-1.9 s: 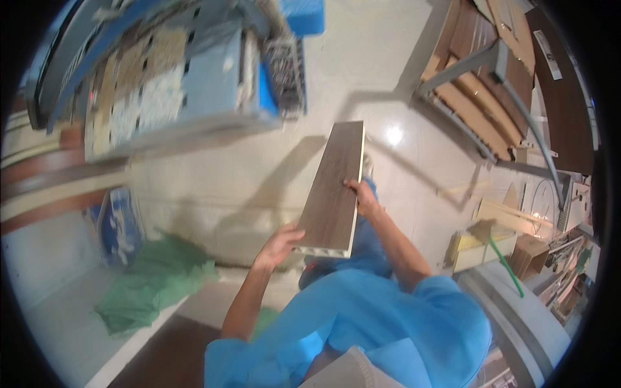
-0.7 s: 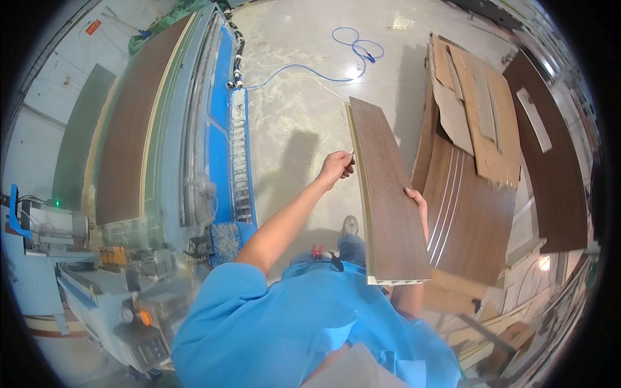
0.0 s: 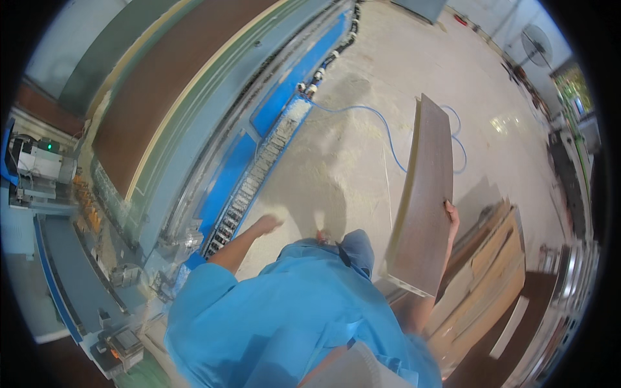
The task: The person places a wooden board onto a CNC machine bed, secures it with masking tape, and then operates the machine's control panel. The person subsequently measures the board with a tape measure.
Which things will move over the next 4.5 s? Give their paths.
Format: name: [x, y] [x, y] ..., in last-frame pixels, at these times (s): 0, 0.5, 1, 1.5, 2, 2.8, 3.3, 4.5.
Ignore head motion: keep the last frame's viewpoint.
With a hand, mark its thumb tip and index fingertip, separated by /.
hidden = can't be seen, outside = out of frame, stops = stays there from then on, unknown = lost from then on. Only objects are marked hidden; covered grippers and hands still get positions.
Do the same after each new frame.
narrow dark brown wooden board: [427, 194] [325, 70] [288, 48] [279, 48] [279, 56] [282, 60] [285, 64] [274, 68]
left hand: [284, 224]/[277, 228] [278, 94]/[290, 100] [263, 52]/[262, 57] [243, 55]/[241, 61] [233, 68]/[230, 76] [226, 74]/[225, 80] [224, 77]/[226, 80] [215, 92]/[217, 97]
right hand: [447, 202]/[435, 197] [348, 50]/[346, 50] [296, 27]/[299, 27] [281, 31]/[284, 35] [298, 21]/[300, 29] [298, 17]/[300, 23] [298, 15]/[301, 21] [302, 11]/[307, 16]

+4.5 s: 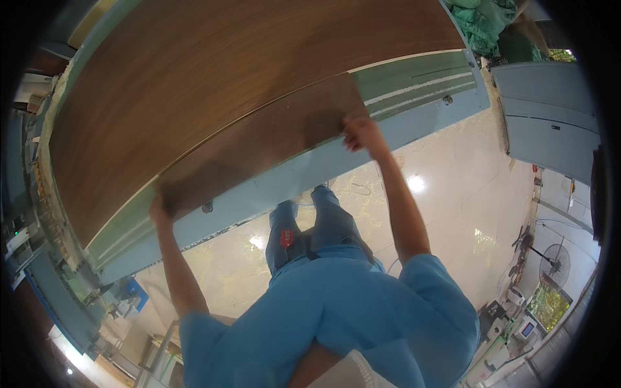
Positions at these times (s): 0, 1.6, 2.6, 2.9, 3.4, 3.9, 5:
narrow dark brown wooden board: [260, 141] [269, 147] [260, 141] [252, 135] [241, 119] [248, 125] [249, 122]
left hand: [157, 193]/[161, 189] [136, 190]/[131, 185] [156, 203]/[152, 202] [155, 199]/[150, 199] [151, 194]/[148, 194] [156, 203]/[152, 198] [159, 202]/[156, 197]
right hand: [346, 120]/[347, 133] [405, 57]/[409, 51] [380, 116]/[362, 109] [379, 110]/[361, 103] [380, 99]/[363, 94] [383, 94]/[368, 83] [381, 88]/[374, 83]

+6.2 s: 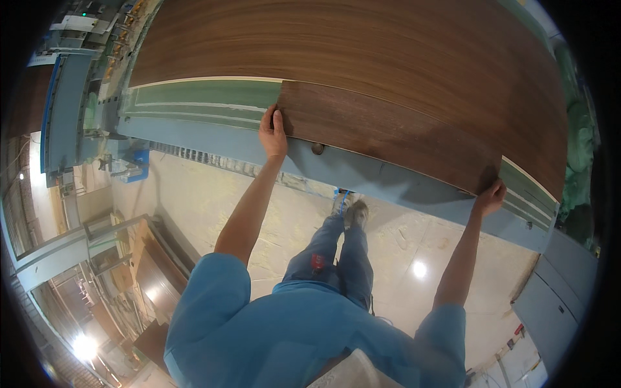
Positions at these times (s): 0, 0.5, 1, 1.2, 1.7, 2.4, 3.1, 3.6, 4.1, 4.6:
narrow dark brown wooden board: [396, 131] [390, 131] [385, 130] [384, 130] [385, 133] [400, 136] [451, 164] [451, 164] [451, 164] hidden
left hand: [276, 110]/[274, 105] [279, 110]/[277, 104] [236, 68]/[239, 71] [236, 69]/[239, 69] [236, 69]/[239, 68] [227, 108]/[230, 110] [443, 257]/[448, 245] [475, 274]/[466, 278] [492, 293]/[483, 300] [497, 334]/[486, 338]
right hand: [499, 180]/[497, 180] [405, 133]/[413, 136] [364, 119]/[375, 132] [365, 117]/[376, 132] [366, 116]/[376, 132] [356, 108]/[364, 118] [437, 318]/[432, 314] [484, 325]/[490, 317] [482, 327]/[484, 324] [461, 349]/[458, 346]

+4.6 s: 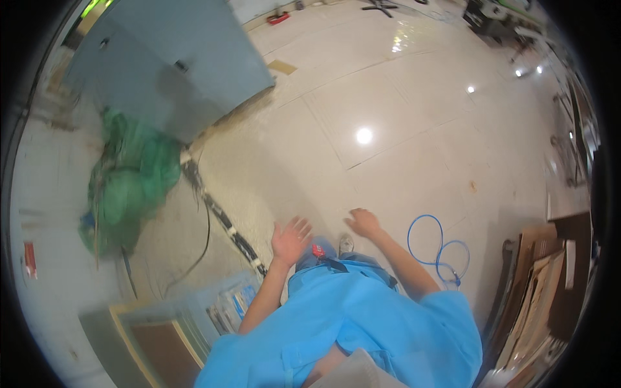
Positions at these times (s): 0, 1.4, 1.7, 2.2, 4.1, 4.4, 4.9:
left hand: [275, 224]/[297, 220] [372, 104]/[367, 108] [333, 97]/[331, 103] [316, 107]/[318, 111] [538, 129]/[536, 128] [559, 153]/[557, 151] [587, 208]/[585, 209]
right hand: [343, 222]/[348, 213] [455, 173]/[454, 176] [417, 107]/[416, 111] [405, 73]/[406, 80] [570, 182]/[569, 185] [584, 187]/[582, 189] [593, 220]/[592, 221]

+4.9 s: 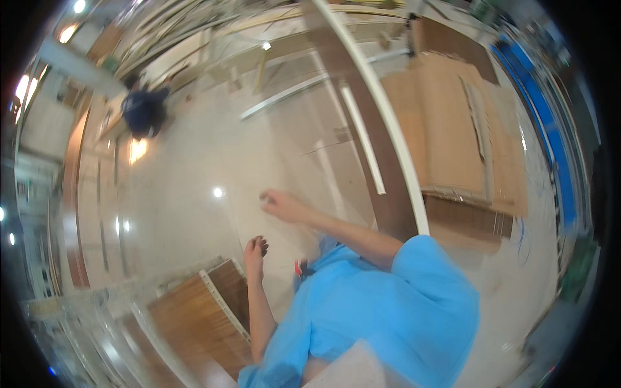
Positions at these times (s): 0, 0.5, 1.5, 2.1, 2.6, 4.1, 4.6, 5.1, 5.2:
left hand: [259, 235]/[262, 233] [206, 185]/[212, 186] [138, 205]/[142, 207] [100, 170]/[103, 171] [88, 135]/[89, 135] [91, 115]/[92, 119] stops
right hand: [263, 201]/[262, 195] [260, 144]/[262, 140] [115, 142]/[116, 142] [117, 123]/[119, 121] [97, 108]/[99, 106] [71, 75]/[70, 71] unknown

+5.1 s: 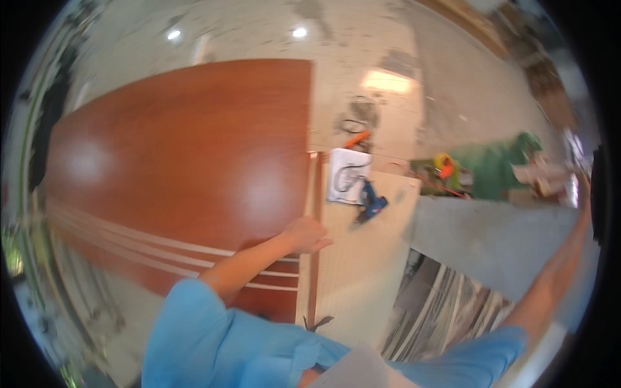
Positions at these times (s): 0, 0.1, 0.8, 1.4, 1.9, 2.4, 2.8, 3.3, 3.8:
left hand: [329, 243]/[317, 238] [328, 242]/[317, 238] [320, 241]/[314, 235] [334, 240]/[324, 233] [168, 314]/[171, 305] [99, 302]/[99, 298] [139, 347]/[140, 346] [63, 258]/[66, 258] [55, 203]/[60, 208]

